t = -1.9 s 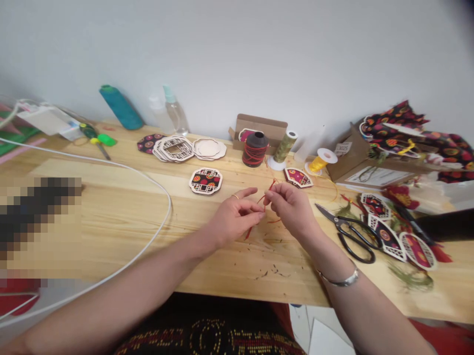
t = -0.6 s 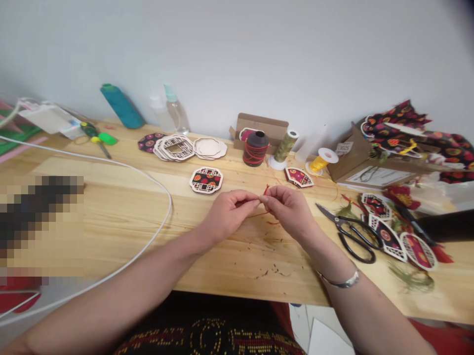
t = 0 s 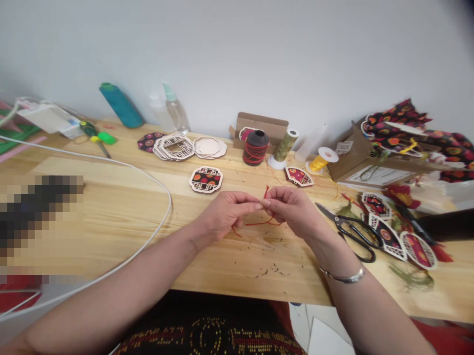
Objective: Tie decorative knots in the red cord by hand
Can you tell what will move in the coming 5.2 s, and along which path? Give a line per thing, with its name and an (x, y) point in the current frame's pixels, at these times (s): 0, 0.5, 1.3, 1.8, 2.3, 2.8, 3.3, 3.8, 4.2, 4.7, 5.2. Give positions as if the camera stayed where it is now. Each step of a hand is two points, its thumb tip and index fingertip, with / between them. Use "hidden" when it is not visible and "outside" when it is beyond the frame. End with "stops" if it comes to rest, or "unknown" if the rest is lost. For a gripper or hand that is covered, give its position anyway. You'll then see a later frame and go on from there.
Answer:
short red cord: (264, 204) (261, 201) (255, 197) (257, 197) (260, 200) (262, 198) (259, 199) (260, 199) (264, 198) (263, 200) (260, 202)
left hand: (264, 206)/(267, 206) (259, 199)/(260, 201) (255, 194)/(257, 197) (258, 193)/(256, 196) (261, 200)/(263, 201) (263, 199)/(265, 201) (261, 199)/(263, 201) (260, 198)/(261, 202) (261, 205)/(262, 208) (267, 220)/(267, 221) (263, 205)/(265, 200)
right hand: (260, 200)/(267, 206) (263, 196)/(263, 208) (257, 214)/(253, 217) (269, 200)/(262, 208) (258, 194)/(260, 198) (262, 192)/(264, 199) (259, 195)/(260, 199) (262, 195)/(263, 203) (272, 188)/(270, 193) (265, 190)/(269, 199) (260, 197)/(263, 202)

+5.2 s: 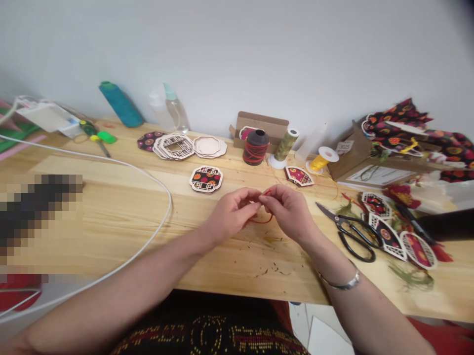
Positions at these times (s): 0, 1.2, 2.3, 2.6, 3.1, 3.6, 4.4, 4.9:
left hand: (263, 205)/(265, 200) (259, 199)/(261, 200) (257, 194)/(255, 195) (260, 197)/(261, 196) (263, 201)/(266, 203) (264, 200)/(265, 202) (261, 200)/(263, 201) (260, 196)/(261, 201)
right hand: (260, 196)/(263, 202) (266, 192)/(264, 205) (259, 216)/(256, 218) (258, 193)/(261, 190) (262, 189)/(262, 196) (265, 189)/(268, 198) (256, 197)/(261, 202) (264, 193)/(267, 201)

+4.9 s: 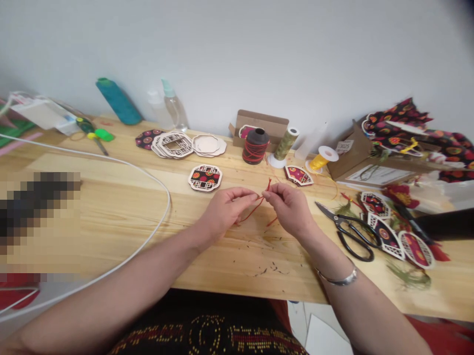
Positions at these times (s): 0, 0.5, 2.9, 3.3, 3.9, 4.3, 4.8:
left hand: (260, 195)/(260, 201) (266, 217)/(269, 223) unknown

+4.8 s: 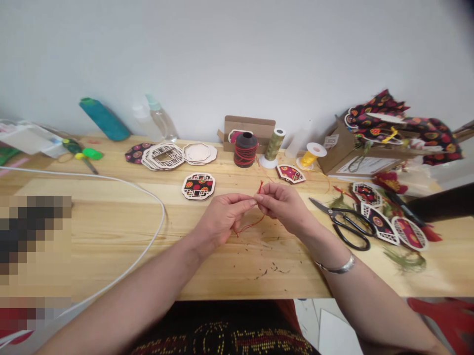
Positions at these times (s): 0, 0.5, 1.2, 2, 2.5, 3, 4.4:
left hand: (258, 201)/(260, 201) (252, 194)/(251, 196) (251, 194)/(246, 199) (258, 201)/(260, 202) (259, 199)/(259, 201) (260, 200)/(260, 201) (257, 204)/(257, 204)
right hand: (253, 195)/(260, 201) (259, 194)/(263, 206) (240, 235)/(245, 237) (252, 194)/(258, 199) (257, 193)/(263, 198) (258, 192)/(263, 198) (266, 189)/(264, 194)

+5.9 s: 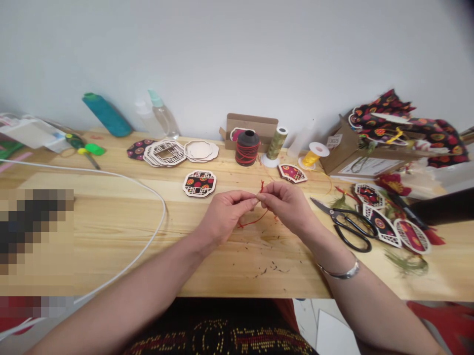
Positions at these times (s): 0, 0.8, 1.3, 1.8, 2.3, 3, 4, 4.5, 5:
short red cord: (259, 199) (256, 195) (251, 195) (253, 195) (254, 199) (259, 198) (257, 198) (258, 194) (262, 196)
left hand: (259, 201)/(262, 200) (254, 194)/(254, 196) (250, 192)/(251, 194) (253, 193)/(249, 194) (256, 198)/(258, 200) (260, 199)/(261, 202) (258, 198)/(259, 203) (253, 193)/(254, 195) (265, 211)/(266, 216)
right hand: (257, 195)/(261, 200) (259, 191)/(264, 205) (250, 212)/(253, 216) (258, 203)/(258, 213) (252, 194)/(257, 196) (257, 192)/(263, 198) (256, 195)/(259, 200) (263, 188)/(263, 193) (262, 185)/(265, 193)

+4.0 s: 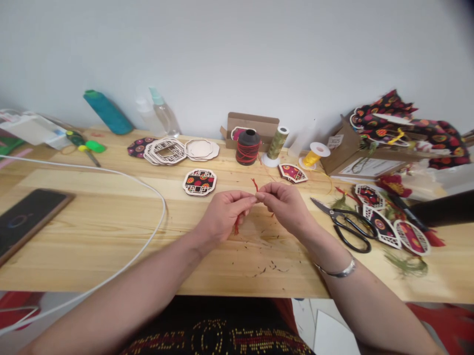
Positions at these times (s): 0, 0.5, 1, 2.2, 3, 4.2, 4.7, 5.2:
left hand: (258, 197)/(259, 202) (254, 193)/(255, 195) (265, 210)/(266, 215) (259, 197)/(263, 198) (255, 194)/(257, 196) (253, 190)/(252, 192) (258, 196)/(258, 198) (260, 197)/(260, 199)
right hand: (256, 194)/(259, 200) (263, 187)/(263, 193) (263, 185)/(266, 192) (255, 191)/(260, 198) (259, 189)/(256, 197) (261, 188)/(260, 188) (254, 191)/(258, 196) (257, 190)/(262, 195)

